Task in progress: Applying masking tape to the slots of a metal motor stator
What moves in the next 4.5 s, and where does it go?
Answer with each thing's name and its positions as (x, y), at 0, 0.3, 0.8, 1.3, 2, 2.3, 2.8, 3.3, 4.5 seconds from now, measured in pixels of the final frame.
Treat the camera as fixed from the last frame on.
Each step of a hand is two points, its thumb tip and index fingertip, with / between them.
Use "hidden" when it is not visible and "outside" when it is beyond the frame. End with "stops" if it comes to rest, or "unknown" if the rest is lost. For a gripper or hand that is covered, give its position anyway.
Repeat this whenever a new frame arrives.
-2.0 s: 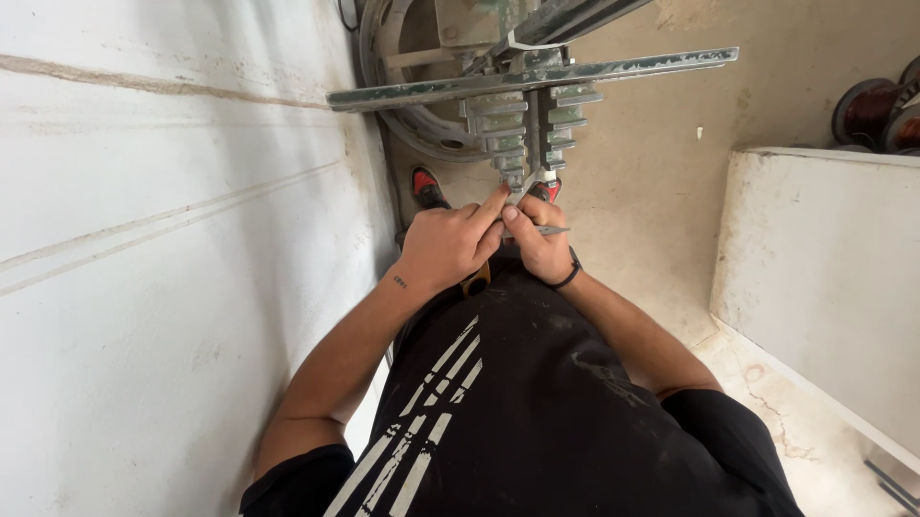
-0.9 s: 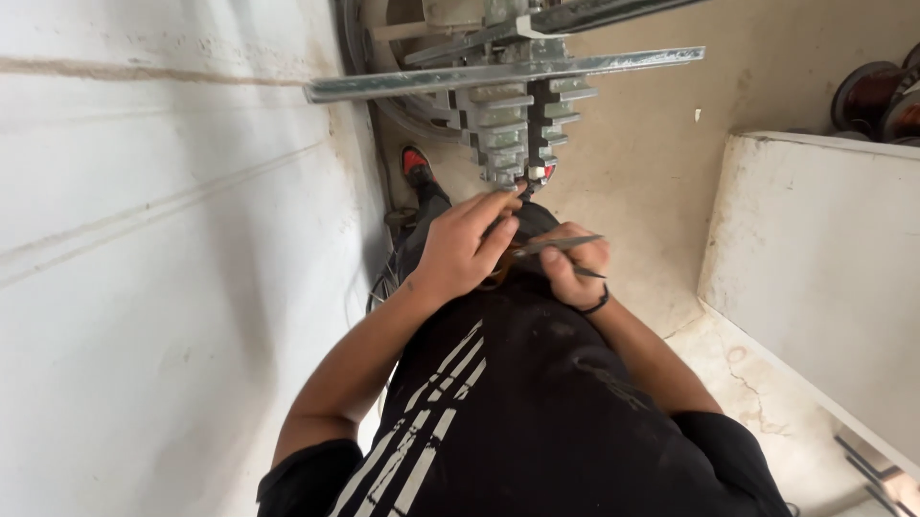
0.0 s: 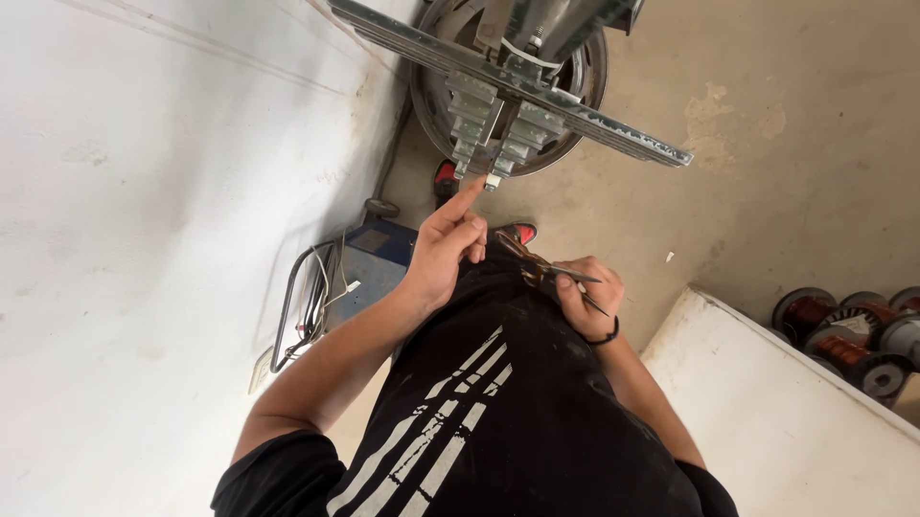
brown-handled scissors: (543, 269) (524, 244) (526, 239) (537, 215) (514, 238) (521, 210) (551, 286) (582, 362) outside
small masking tape scrap: (493, 181) (493, 181) (493, 181) (497, 185) (502, 197) (498, 191) (494, 204) (570, 324) outside
small cardboard strip: hidden hidden hidden hidden hidden hidden hidden (561, 324) outside
left hand: (480, 224)/(479, 181) (514, 262)/(526, 224) (492, 249)/(486, 183) (480, 245)/(487, 186) (484, 251)/(510, 204) (460, 233)/(482, 205) (460, 231)/(478, 222) (552, 318)/(553, 320) outside
right hand: (562, 273)/(556, 265) (536, 251)/(530, 243) (538, 222)/(542, 225) (501, 202)/(508, 189) (516, 220)/(517, 206) (500, 213)/(516, 205) (504, 211)/(499, 208) (566, 322)/(565, 314) outside

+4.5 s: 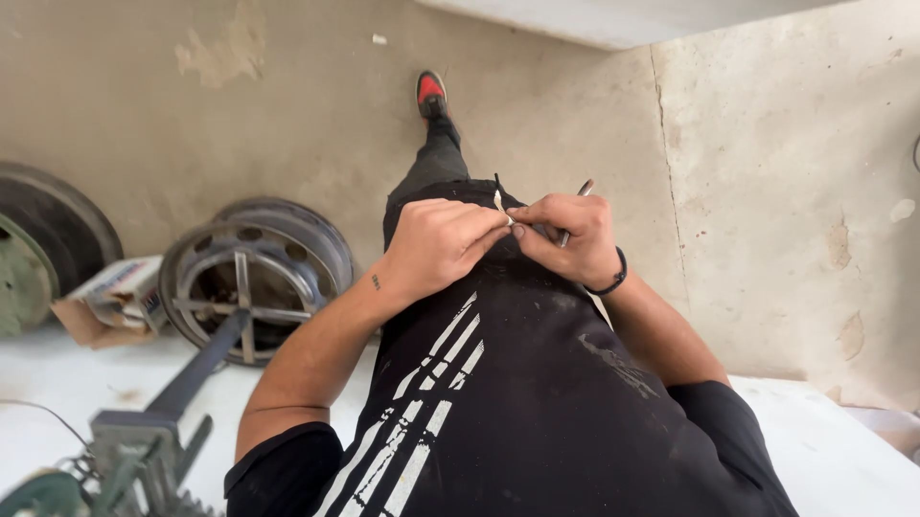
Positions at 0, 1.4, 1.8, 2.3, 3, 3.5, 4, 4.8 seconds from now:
brown-handled scissors: (569, 218) outside outside outside outside outside stops
small masking tape scrap: (500, 204) outside hidden hidden hidden hidden hidden hidden
small cardboard strip: (510, 221) outside outside outside outside outside stops
left hand: (504, 225)/(504, 225) outside outside outside outside outside outside outside
right hand: (514, 227)/(512, 215) outside outside outside outside outside outside outside

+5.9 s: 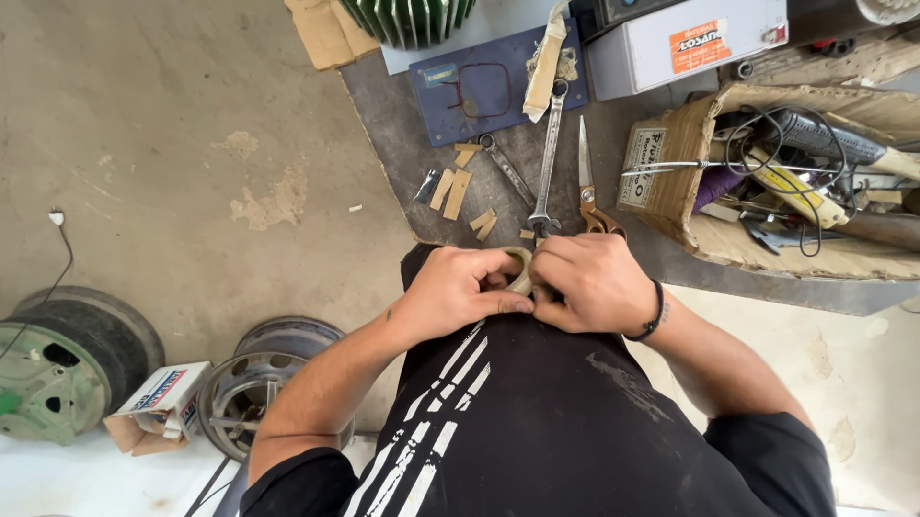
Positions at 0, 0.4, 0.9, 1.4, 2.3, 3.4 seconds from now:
masking tape roll: (509, 271) (512, 282) (507, 283) (470, 294) (490, 292) (460, 325)
long masking tape strip: hidden hidden hidden (531, 285) (560, 287) (528, 289)
left hand: (531, 305)/(522, 276) (523, 285)/(523, 280) (519, 301)/(522, 286) (470, 329)/(474, 310) (521, 322)/(537, 287) (508, 304)/(500, 300)
right hand: (528, 287)/(549, 286) (547, 293)/(554, 280) (530, 299)/(540, 296) (554, 276)/(560, 282) (597, 284)/(593, 288) (508, 310)/(510, 286)

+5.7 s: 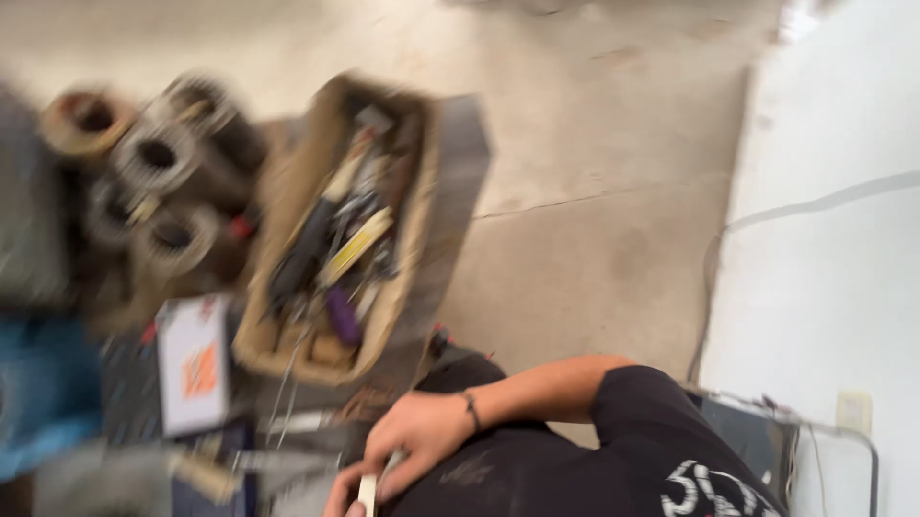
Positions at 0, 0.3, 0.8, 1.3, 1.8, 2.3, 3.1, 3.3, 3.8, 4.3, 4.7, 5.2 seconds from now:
masking tape roll: (367, 494) outside (242, 507) (237, 510) (237, 510) (237, 510) (237, 510) (237, 510) hidden hidden hidden hidden
long masking tape strip: (391, 461) (400, 462) (415, 473) (418, 474) (427, 431) (439, 415) (455, 444) (492, 472) outside outside outside outside
small cardboard strip: (338, 502) (338, 502) (338, 502) (340, 513) outside outside (480, 467) (517, 487) outside hidden hidden hidden
left hand: (359, 499)/(374, 466) outside (275, 474)/(210, 480) (367, 490)/(340, 490) (356, 491)/(349, 492) outside (481, 466)/(474, 465) (519, 485)/(510, 484) outside outside outside outside
right hand: (387, 495)/(374, 477) (391, 488)/(401, 462) (408, 492)/(409, 480) (411, 491)/(413, 481) (427, 445)/(426, 437) (444, 430)/(441, 423) (461, 458)/(452, 448) (502, 486)/(494, 480) outside outside outside outside

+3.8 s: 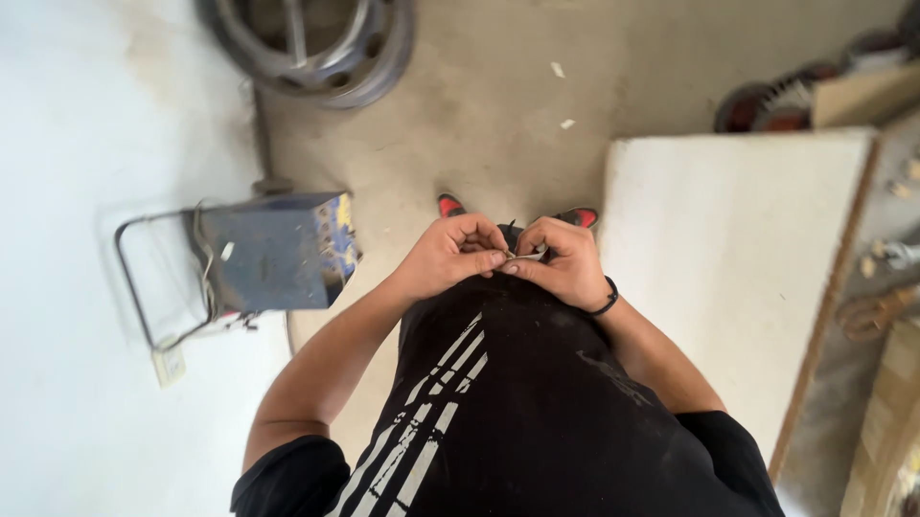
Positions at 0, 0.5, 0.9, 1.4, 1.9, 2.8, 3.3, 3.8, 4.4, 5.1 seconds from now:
long masking tape strip: (526, 257) (317, 215) (146, 102) outside outside outside outside outside (135, 2) (128, 7)
small cardboard strip: (509, 256) hidden hidden hidden hidden outside outside outside outside outside
left hand: (502, 258)/(504, 243) (299, 222)/(293, 205) (54, 81)/(81, 82) outside outside outside outside outside outside outside
right hand: (506, 265)/(524, 259) (306, 176)/(332, 216) (204, 111)/(200, 123) (107, 25)/(94, 33) outside outside outside outside outside outside

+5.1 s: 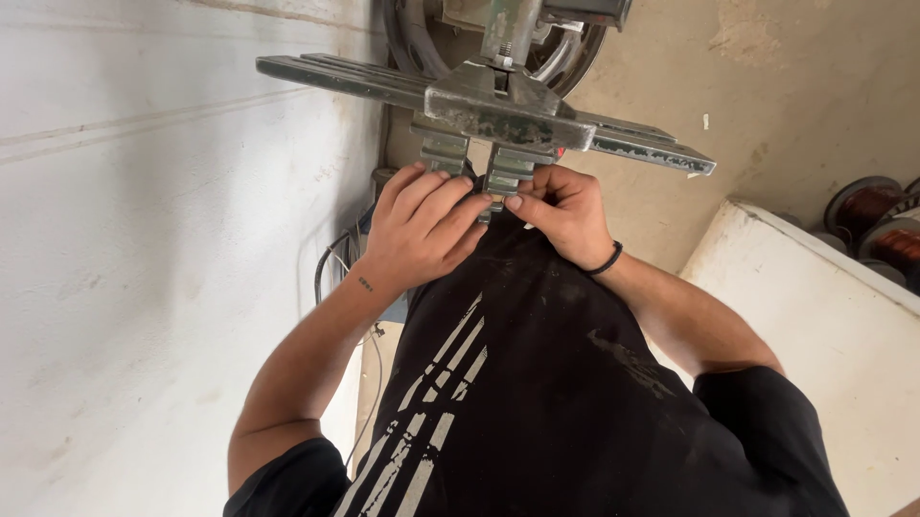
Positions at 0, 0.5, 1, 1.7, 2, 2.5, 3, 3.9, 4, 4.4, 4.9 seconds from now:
long masking tape strip: (528, 225) (529, 220) (531, 213) (526, 233) (540, 219) (540, 237) (525, 236) (521, 231) (520, 227) (525, 231) (526, 252)
small cardboard strip: (497, 198) (507, 202) (503, 217) (503, 206) (504, 201) (507, 199) (499, 198) (500, 196) (503, 196) (503, 198) (496, 204)
left hand: (487, 226)/(488, 195) (480, 224)/(491, 193) (500, 223)/(486, 213) (494, 188)/(478, 200) (488, 192)/(478, 202) (474, 190)/(471, 232) (481, 206)/(493, 234) (484, 201)/(489, 193) (487, 212)/(497, 198) (473, 214)/(486, 195) (506, 255)/(501, 246)
right hand: (513, 199)/(521, 194) (527, 204)/(533, 200) (516, 217)/(524, 212) (526, 233)/(532, 226) (536, 223)/(543, 217) (532, 236)/(519, 203) (522, 226)/(513, 195) (528, 225)/(516, 193) (527, 222)/(513, 192) (533, 225)/(522, 199) (518, 259)/(512, 235)

